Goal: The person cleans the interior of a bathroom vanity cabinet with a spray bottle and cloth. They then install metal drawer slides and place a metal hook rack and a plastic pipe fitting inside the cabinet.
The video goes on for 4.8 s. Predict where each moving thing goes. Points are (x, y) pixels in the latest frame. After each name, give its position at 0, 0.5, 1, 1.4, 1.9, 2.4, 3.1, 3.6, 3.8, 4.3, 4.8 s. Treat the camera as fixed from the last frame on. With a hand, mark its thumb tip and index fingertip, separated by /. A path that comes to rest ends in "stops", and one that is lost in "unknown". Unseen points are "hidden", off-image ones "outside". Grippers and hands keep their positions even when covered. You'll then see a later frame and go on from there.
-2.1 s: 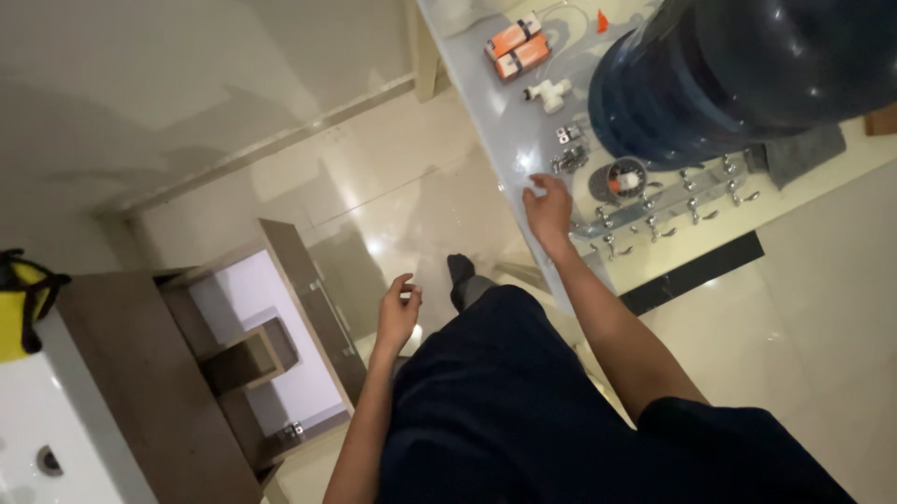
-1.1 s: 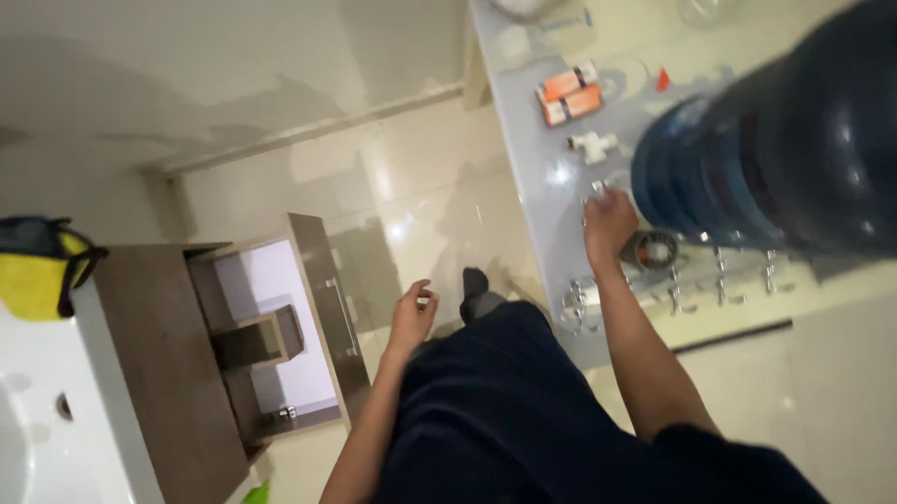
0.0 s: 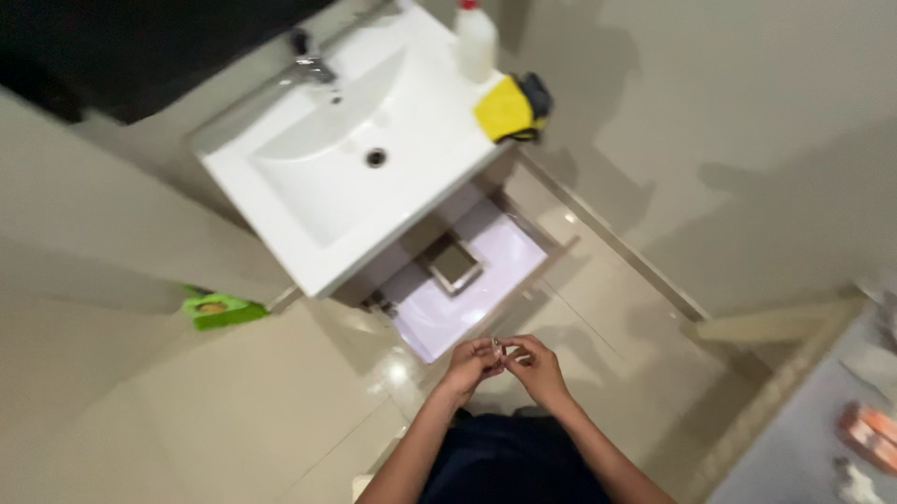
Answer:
small metal bracket: (498, 349) (424, 344) (444, 323) (473, 298) (478, 306) (456, 316) (455, 308) hidden hidden hidden hidden
left hand: (500, 350)/(505, 347) (424, 345)/(428, 339) (441, 324)/(443, 315) (469, 305)/(466, 299) (466, 297)/(453, 288) (410, 320)/(409, 305) (442, 297)/(440, 287) (447, 303)/(434, 299) (445, 322)/(440, 322) (433, 336)/(433, 336) (437, 322)/(432, 322)
right hand: (506, 360)/(503, 344) (432, 352)/(432, 335) (453, 329)/(450, 317) (480, 307)/(474, 299) (487, 313)/(480, 312) (464, 326)/(462, 325) (462, 316)/(459, 316) (452, 292)/(451, 288) (445, 283)/(445, 280) (429, 281)/(429, 281) (444, 289)/(448, 291)

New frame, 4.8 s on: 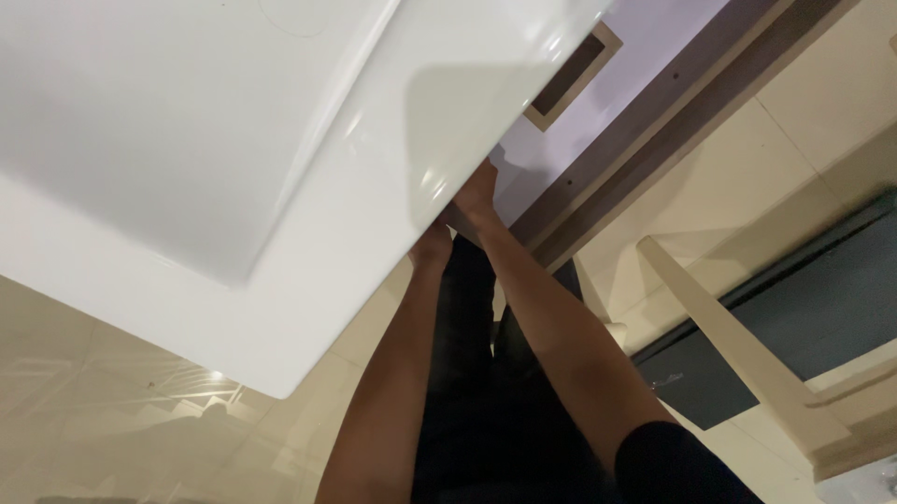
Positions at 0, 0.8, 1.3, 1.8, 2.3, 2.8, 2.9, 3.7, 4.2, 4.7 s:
small metal bracket: hidden hidden outside outside outside outside outside outside outside (852, 357)
left hand: (438, 211)/(430, 204) (440, 241)/(421, 229) (459, 326)/(452, 309) (575, 385)/(576, 364) (807, 432)/(814, 412) outside outside outside outside outside
right hand: (440, 161)/(448, 157) (495, 238)/(497, 221) (560, 305)/(552, 277) (681, 401)/(682, 375) (859, 452)/(884, 437) outside outside outside outside outside

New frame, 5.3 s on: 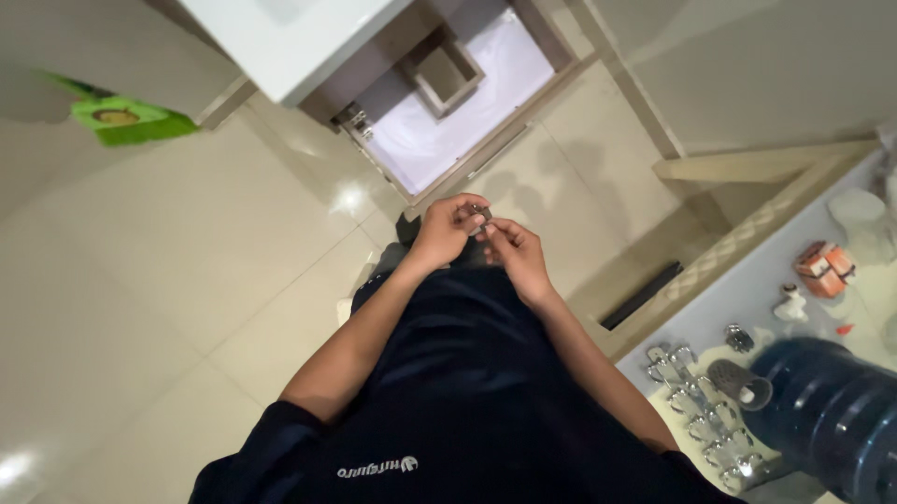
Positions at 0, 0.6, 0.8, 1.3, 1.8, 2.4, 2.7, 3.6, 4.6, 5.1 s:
small metal bracket: (481, 217) (427, 193) (409, 182) (364, 177) (361, 179) (354, 148) (351, 143) (341, 124) hidden hidden
left hand: (483, 219)/(487, 208) (405, 167)/(406, 156) (382, 155)/(379, 139) (339, 134)/(334, 125) (319, 140)/(320, 112) (312, 129)/(331, 89) (305, 121)/(333, 88) (305, 116)/(338, 86) stops
right hand: (491, 231)/(483, 225) (419, 179)/(412, 178) (399, 164)/(394, 161) (357, 137)/(352, 138) (372, 140)/(370, 138) (370, 110)/(370, 112) (370, 107)/(368, 104) (362, 81)/(357, 75) (360, 76)/(360, 54) (356, 92)/(356, 77)

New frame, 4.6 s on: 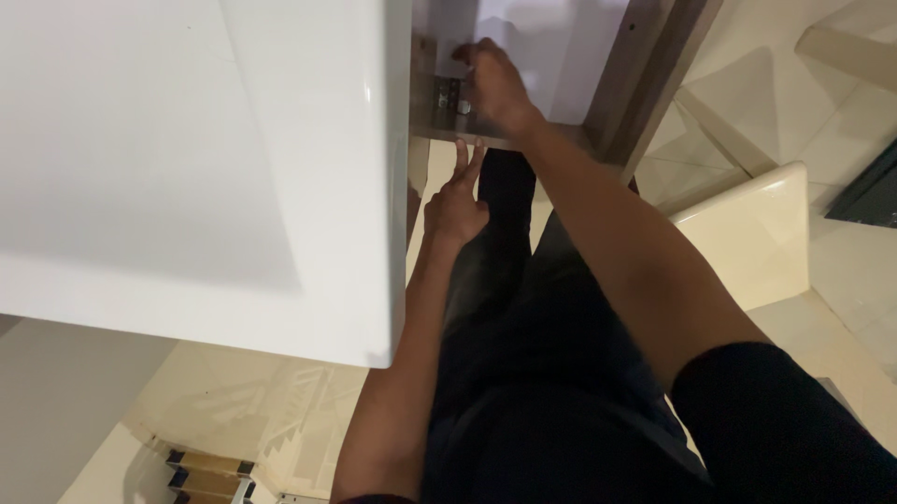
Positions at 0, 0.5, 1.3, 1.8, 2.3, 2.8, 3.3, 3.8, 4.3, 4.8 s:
left hand: (473, 209)/(479, 139) (468, 210)/(479, 140) (485, 226)/(479, 170) (548, 252)/(553, 209) (695, 244)/(714, 197) outside outside outside outside outside
right hand: (479, 84)/(457, 57) (484, 96)/(469, 75) (546, 181)/(537, 164) (669, 253)/(667, 229) (864, 252)/(870, 225) outside outside outside outside outside

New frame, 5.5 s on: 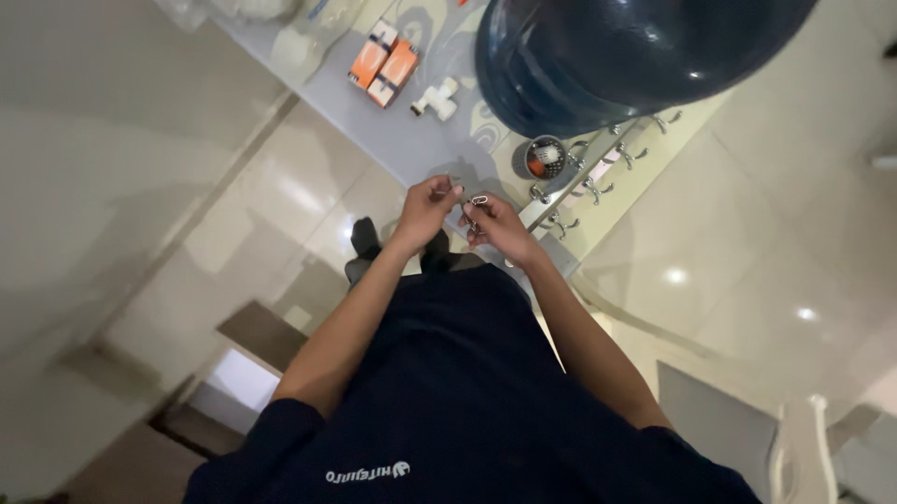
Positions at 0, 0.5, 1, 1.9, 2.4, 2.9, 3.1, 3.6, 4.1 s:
bunch of metal hinge pieces: (472, 204) (422, 209) (381, 282) (234, 417) (222, 429) (224, 409) (231, 400) (236, 412) (250, 474)
left hand: (457, 187)/(455, 186) (399, 211)/(404, 210) (336, 305)/(346, 301) outside/(160, 498) (167, 501)/(160, 501) (157, 483)/(159, 479) (175, 467)/(179, 464) (200, 471)/(200, 466) outside
right hand: (465, 204)/(464, 210) (438, 197)/(421, 211) (375, 294)/(371, 303) (230, 421)/(230, 427) (192, 443)/(204, 453) (193, 425)/(205, 439) (188, 426)/(202, 439) (196, 449)/(212, 452) outside

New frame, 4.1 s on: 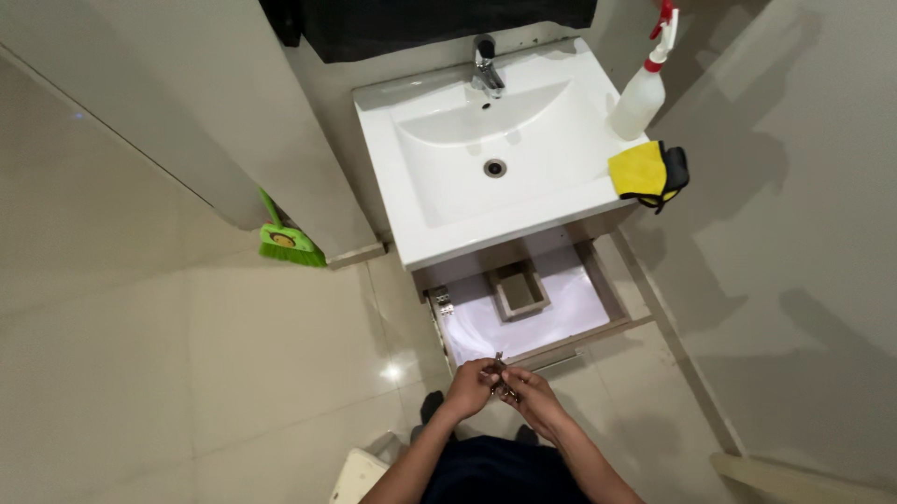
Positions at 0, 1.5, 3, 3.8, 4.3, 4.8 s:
bunch of metal hinge pieces: (502, 382) hidden (409, 302) stops
left hand: (496, 376)/(501, 369) (419, 344)/(418, 342) (554, 442)/(562, 438) outside outside outside
right hand: (508, 373)/(499, 373) (441, 300)/(447, 295) outside outside outside outside

